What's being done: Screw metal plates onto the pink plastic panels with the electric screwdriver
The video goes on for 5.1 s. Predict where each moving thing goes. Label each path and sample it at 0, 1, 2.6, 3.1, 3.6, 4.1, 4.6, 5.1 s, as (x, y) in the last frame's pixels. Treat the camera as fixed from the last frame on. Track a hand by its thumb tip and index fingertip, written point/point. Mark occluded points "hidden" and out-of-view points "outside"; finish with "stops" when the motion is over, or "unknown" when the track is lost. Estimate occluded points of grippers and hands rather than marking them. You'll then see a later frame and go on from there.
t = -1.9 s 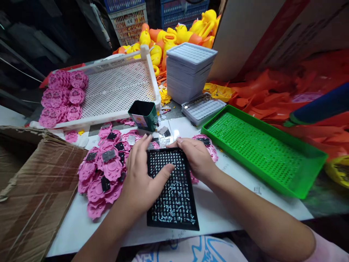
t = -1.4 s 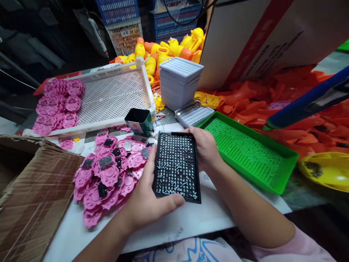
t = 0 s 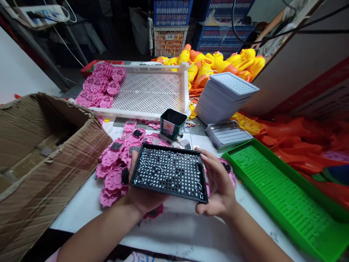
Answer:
black perforated screw tray: (170, 172) (170, 177) hidden (187, 213) (184, 205) (182, 198) (178, 191) (176, 190)
right hand: (195, 213)/(204, 157) (202, 220)/(215, 161) (217, 236)/(186, 184) (200, 220)/(180, 175) (205, 230)/(180, 183) (194, 231)/(176, 174) outside/(178, 202) (204, 237)/(182, 176)

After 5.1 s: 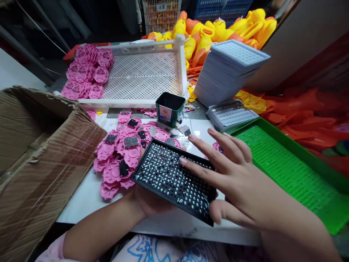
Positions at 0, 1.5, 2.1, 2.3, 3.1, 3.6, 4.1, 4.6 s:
right hand: (206, 226)/(180, 165) outside/(159, 184) outside/(162, 191) outside/(179, 193) (223, 252)/(184, 185) outside/(180, 190) (204, 241)/(178, 180) (205, 244)/(180, 182)

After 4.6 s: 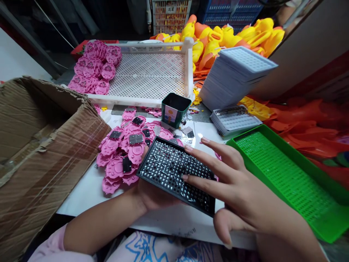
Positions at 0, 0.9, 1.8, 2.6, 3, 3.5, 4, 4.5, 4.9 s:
right hand: (209, 241)/(184, 180) (201, 249)/(181, 186) (202, 251)/(181, 188) (199, 243)/(180, 178) (197, 245)/(177, 180) (198, 249)/(177, 182) (196, 238)/(182, 178) (195, 234)/(181, 181) (194, 241)/(173, 177)

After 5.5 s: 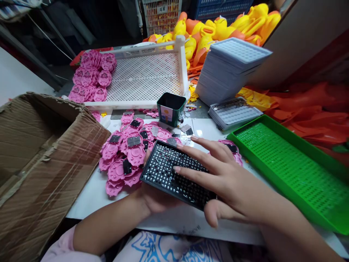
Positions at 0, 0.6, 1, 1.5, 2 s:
black perforated screw tray: (178, 175) (172, 165) (174, 165) (178, 174) (179, 174)
left hand: (168, 152)/(195, 147) (151, 147)/(182, 143) (143, 149)/(176, 145) (143, 158)/(187, 150) (145, 157)/(181, 148)
right hand: (203, 227)/(175, 170) (225, 170)/(195, 134) (220, 147)/(200, 133) (216, 154)/(198, 139) (219, 154)/(200, 138)

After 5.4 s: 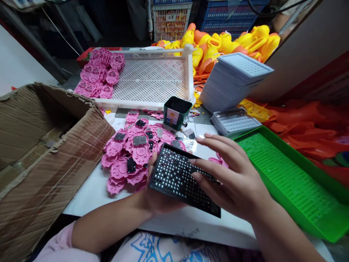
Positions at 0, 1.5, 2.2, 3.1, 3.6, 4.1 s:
black perforated screw tray: (184, 179) (217, 134) (196, 202) (185, 173) (181, 169) (192, 180)
left hand: (159, 148)/(197, 154) (162, 148)/(197, 148) (195, 185)/(226, 227) (164, 162)/(197, 154) (166, 172)/(189, 156) (174, 191)/(200, 178)
right hand: (198, 172)/(195, 165) (216, 159)/(251, 121) (228, 224)/(217, 164) (199, 229)/(216, 151) (171, 207)/(202, 148) (194, 215)/(234, 150)

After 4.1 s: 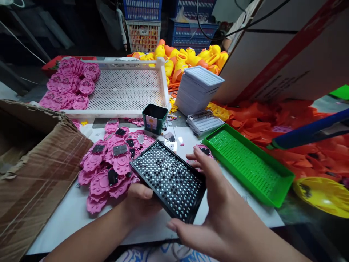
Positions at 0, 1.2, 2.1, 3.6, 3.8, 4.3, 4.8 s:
black perforated screw tray: (169, 181) (198, 209) (195, 206) (183, 202) (180, 200) (181, 199) (189, 185)
left hand: (154, 196)/(177, 178) (153, 175)/(170, 156) (152, 173)/(168, 155) (165, 163)/(163, 152) (164, 164)/(161, 151) (166, 164)/(160, 154) (158, 155)/(157, 151)

